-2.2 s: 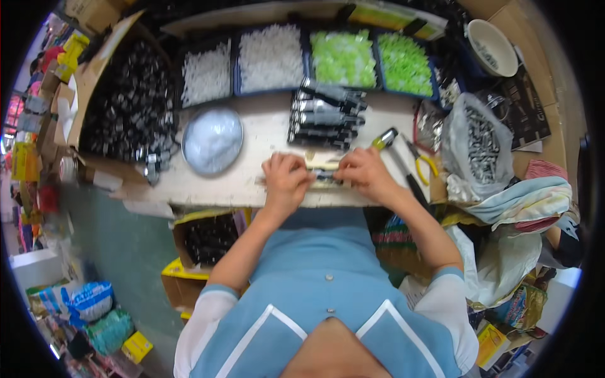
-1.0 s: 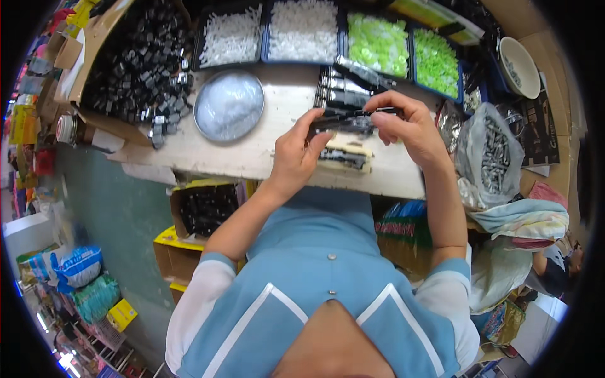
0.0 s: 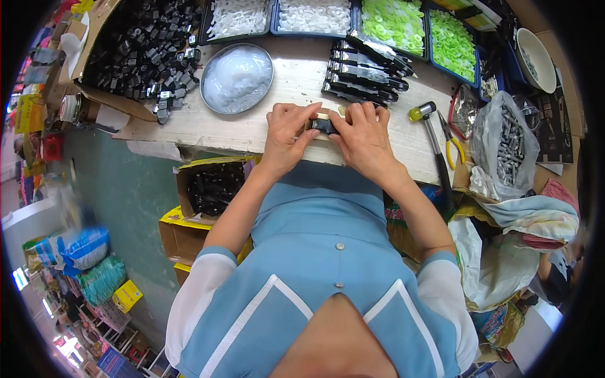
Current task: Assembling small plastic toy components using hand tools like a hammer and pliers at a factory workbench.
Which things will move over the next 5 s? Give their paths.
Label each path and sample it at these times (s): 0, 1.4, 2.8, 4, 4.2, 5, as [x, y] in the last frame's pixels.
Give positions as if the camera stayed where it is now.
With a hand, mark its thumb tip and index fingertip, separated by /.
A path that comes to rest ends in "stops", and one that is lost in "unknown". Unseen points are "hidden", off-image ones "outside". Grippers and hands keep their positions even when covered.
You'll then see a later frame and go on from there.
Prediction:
small yellow-faced hammer: [435, 145] [406, 166] [393, 134] [432, 155] stops
long black plastic cover: [328, 125] [352, 131] [352, 131] [374, 49] stops
long black plastic toy body: [328, 128] [328, 128] [328, 128] [374, 53] stops
left hand: [315, 135]/[319, 106] [312, 131]/[348, 131] [336, 148]/[349, 136] [359, 71]/[365, 52] [268, 65]/[265, 53] [176, 103]/[167, 94]
right hand: [337, 137]/[335, 116] [389, 147]/[393, 142] [373, 113]/[377, 115] outside outside outside

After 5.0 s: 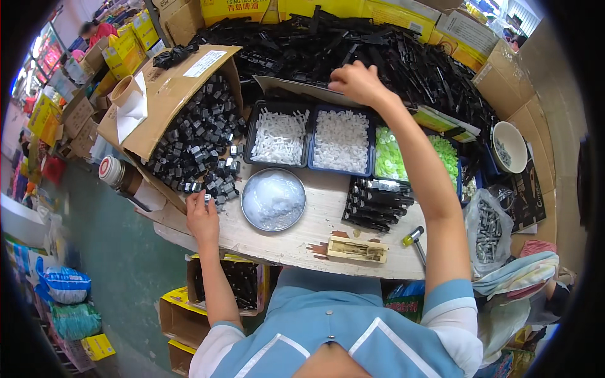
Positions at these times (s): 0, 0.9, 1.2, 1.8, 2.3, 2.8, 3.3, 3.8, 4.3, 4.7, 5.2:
long black plastic toy body: hidden [355, 249] [349, 252] [352, 255] [360, 256] [360, 254] [374, 255] stops
small black and silver cap: [207, 198] [211, 213] [208, 217] [228, 230] [343, 247] stops
small white plastic piece: hidden hidden hidden hidden hidden hidden hidden hidden [352, 151] [371, 234] [369, 244]
tiny metal spring: hidden hidden hidden hidden hidden hidden hidden hidden hidden [381, 233] [374, 243]
left hand: [211, 202]/[203, 192] [222, 215]/[211, 200] [216, 215]/[205, 208] [228, 233]/[227, 224] [335, 247]/[344, 238] [337, 240]/[334, 239] [345, 174]/[339, 163] [350, 143]/[347, 138] [357, 143]/[355, 146] [369, 236]/[374, 229] [368, 247]/[373, 240]
right hand: [335, 87]/[337, 83] [367, 260]/[361, 244] [351, 256]/[342, 241] [352, 255]/[345, 240] [361, 258]/[356, 248] [358, 256]/[355, 247] [448, 219]/[450, 212] [446, 219]/[447, 216] [451, 217]/[450, 216] [388, 231]/[388, 230] [377, 238]/[379, 237]

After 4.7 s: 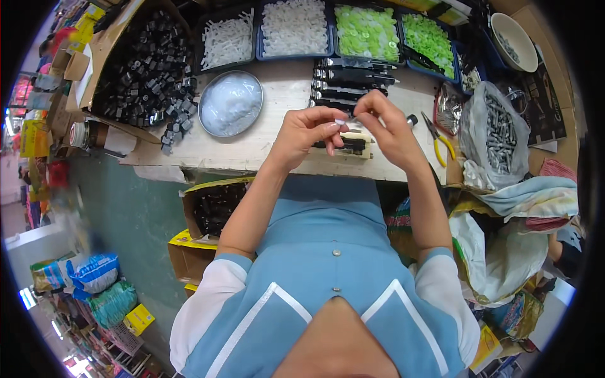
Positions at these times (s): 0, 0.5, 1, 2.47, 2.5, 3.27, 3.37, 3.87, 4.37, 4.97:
small white plastic piece: [340, 122] [340, 135] [333, 130] hidden hidden hidden hidden hidden hidden hidden
light green plastic disc: hidden hidden hidden hidden hidden [350, 127] [347, 132] [336, 131] [329, 142] hidden
tiny metal spring: [353, 119] [344, 132] hidden hidden hidden hidden hidden hidden hidden hidden
left hand: [336, 124]/[344, 116] [339, 138]/[345, 130] [329, 135]/[336, 122] [357, 41]/[358, 36] [356, 40]/[358, 36] [345, 129]/[351, 120] [343, 135]/[349, 126] [327, 132]/[331, 126] [323, 151]/[324, 134] [326, 151]/[326, 140]
right hand: [361, 116]/[361, 115] [348, 126]/[350, 124] [338, 134]/[341, 131] [447, 118]/[447, 117] [447, 118]/[447, 117] [367, 117]/[366, 116] [359, 121]/[358, 121] [345, 132]/[342, 127] [340, 148]/[339, 144] [377, 135]/[374, 127]

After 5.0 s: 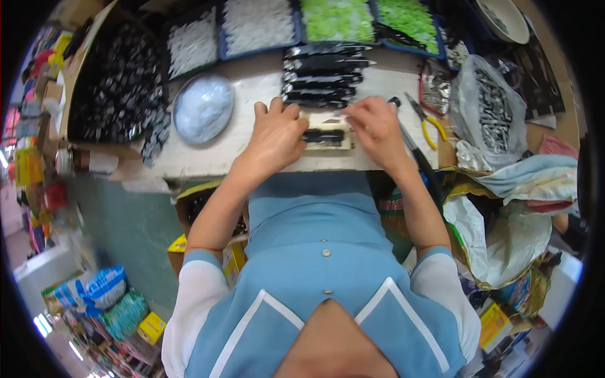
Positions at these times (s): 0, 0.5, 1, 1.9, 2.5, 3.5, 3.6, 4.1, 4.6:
small green plastic lever: hidden hidden hidden hidden [318, 117] [304, 125] [302, 124] [306, 126] [305, 128]
tiny metal spring: hidden hidden hidden [421, 71] [331, 108] hidden hidden hidden hidden
left hand: [304, 144]/[303, 132] [393, 20]/[394, 18] [384, 15]/[387, 16] [389, 20]/[389, 25] [313, 117]/[316, 109] [295, 125]/[300, 114] [293, 125]/[299, 113] [299, 131]/[302, 125] [299, 134]/[298, 127]
right hand: [357, 121]/[353, 113] [433, 96]/[436, 91] [439, 96]/[434, 93] [423, 82]/[419, 77] [346, 110]/[340, 107] [316, 120]/[311, 120] [315, 120]/[310, 119] [318, 124]/[313, 118] [316, 134]/[316, 127]

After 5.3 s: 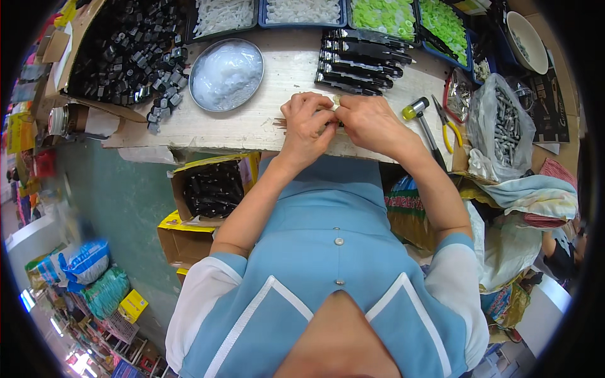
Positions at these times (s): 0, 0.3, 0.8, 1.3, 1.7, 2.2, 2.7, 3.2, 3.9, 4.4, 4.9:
thin white plastic rod: hidden hidden hidden hidden hidden [211, 43] [235, 65] [265, 92] [317, 102] [314, 110] hidden
small gray metal cylinder: hidden hidden hidden hidden hidden hidden [500, 100] [362, 104] [331, 110] [367, 116] [355, 119]
left hand: [333, 125]/[335, 120] [333, 125]/[334, 119] [338, 124]/[341, 119] [228, 16]/[222, 11] [226, 9]/[224, 4] [207, 49]/[209, 43] [225, 89]/[224, 87] [254, 87]/[257, 84] [308, 97]/[310, 95] [321, 117]/[321, 104] [337, 124]/[338, 110]
right hand: [348, 123]/[346, 119] [364, 110]/[366, 106] [501, 129]/[504, 123] [493, 124]/[495, 122] [496, 124]/[495, 123] [500, 129]/[502, 130] [497, 106]/[500, 99] [367, 112]/[366, 97] [340, 118]/[340, 105] [376, 121]/[375, 118] [368, 122]/[368, 119]

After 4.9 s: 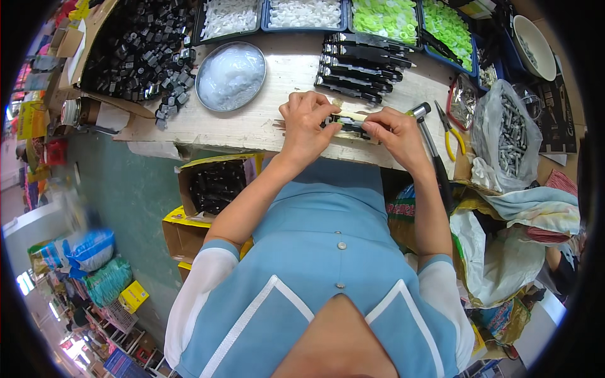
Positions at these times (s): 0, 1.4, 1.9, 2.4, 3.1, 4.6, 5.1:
small yellow-faced hammer: [432, 147] [432, 147] [432, 147] [432, 147] [432, 147] [408, 156] [391, 162]
long black plastic cover: [441, 46] [441, 46] [439, 44] [447, 52] [327, 117] [341, 121] [341, 121]
left hand: [336, 127]/[337, 113] [335, 130]/[336, 128] [334, 128]/[337, 127] [334, 128]/[337, 120] [313, 126]/[311, 100] [309, 126]/[343, 126] [312, 122]/[336, 98]
right hand: [367, 126]/[368, 124] [365, 125]/[378, 119] [445, 49]/[448, 40] [451, 57]/[445, 44] [334, 128]/[333, 113] [383, 140]/[389, 136] [368, 134]/[371, 126]

